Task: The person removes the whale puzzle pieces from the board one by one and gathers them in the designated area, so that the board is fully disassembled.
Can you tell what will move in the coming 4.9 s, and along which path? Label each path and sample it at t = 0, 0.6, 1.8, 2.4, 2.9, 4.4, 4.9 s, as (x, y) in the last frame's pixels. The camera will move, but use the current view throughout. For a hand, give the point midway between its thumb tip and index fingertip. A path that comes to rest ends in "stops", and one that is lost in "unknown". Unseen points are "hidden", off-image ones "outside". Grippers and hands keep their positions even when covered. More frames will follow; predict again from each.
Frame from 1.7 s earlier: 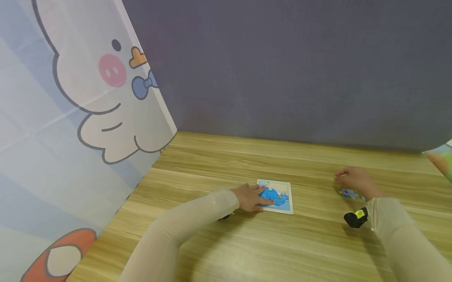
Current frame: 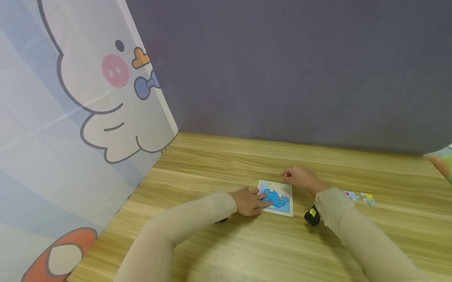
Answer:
right hand: (283, 180) (274, 186) (270, 189) (270, 188) (274, 189) (268, 187) (267, 185)

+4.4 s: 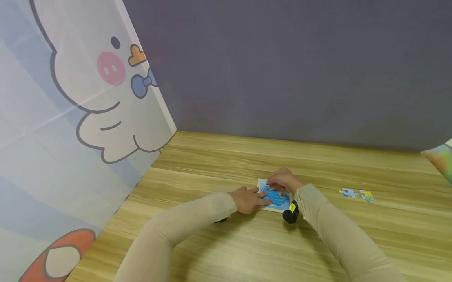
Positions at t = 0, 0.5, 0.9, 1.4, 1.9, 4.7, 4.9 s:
pale blue corner puzzle piece: (263, 184) (264, 183) (268, 181) (274, 181) (286, 182) hidden hidden
right hand: (268, 185) (267, 183) (269, 180) (276, 178) (289, 180) unknown

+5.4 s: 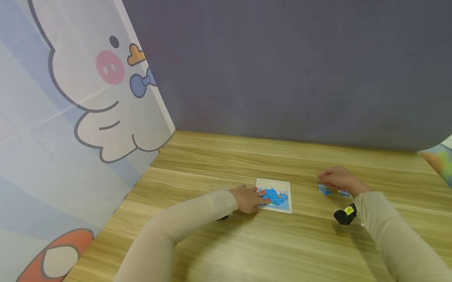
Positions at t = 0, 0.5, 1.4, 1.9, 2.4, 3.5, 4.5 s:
left hand: (268, 210) (267, 211) (272, 201) (269, 196) (268, 199) unknown

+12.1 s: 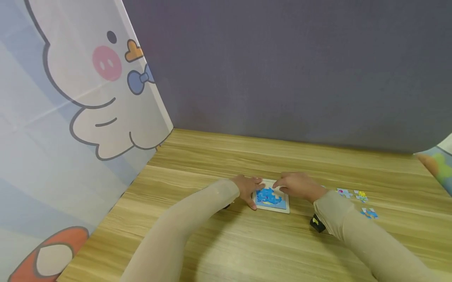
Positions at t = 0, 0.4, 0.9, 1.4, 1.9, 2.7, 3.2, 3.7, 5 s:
bright blue whale-body puzzle piece: (270, 193) (270, 193) (270, 193) (270, 193) (269, 192) (271, 192) (279, 189) (297, 196) (343, 211)
right hand: (279, 192) (273, 196) (274, 197) (274, 198) (274, 195) (275, 189) (284, 186) (302, 193) (351, 207)

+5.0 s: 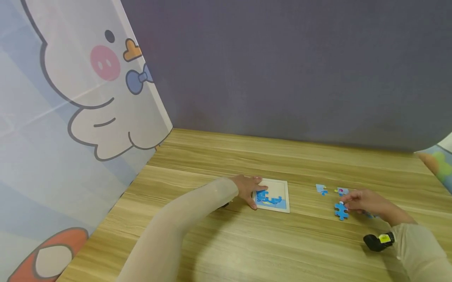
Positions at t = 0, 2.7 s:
right hand: (349, 207) (342, 192)

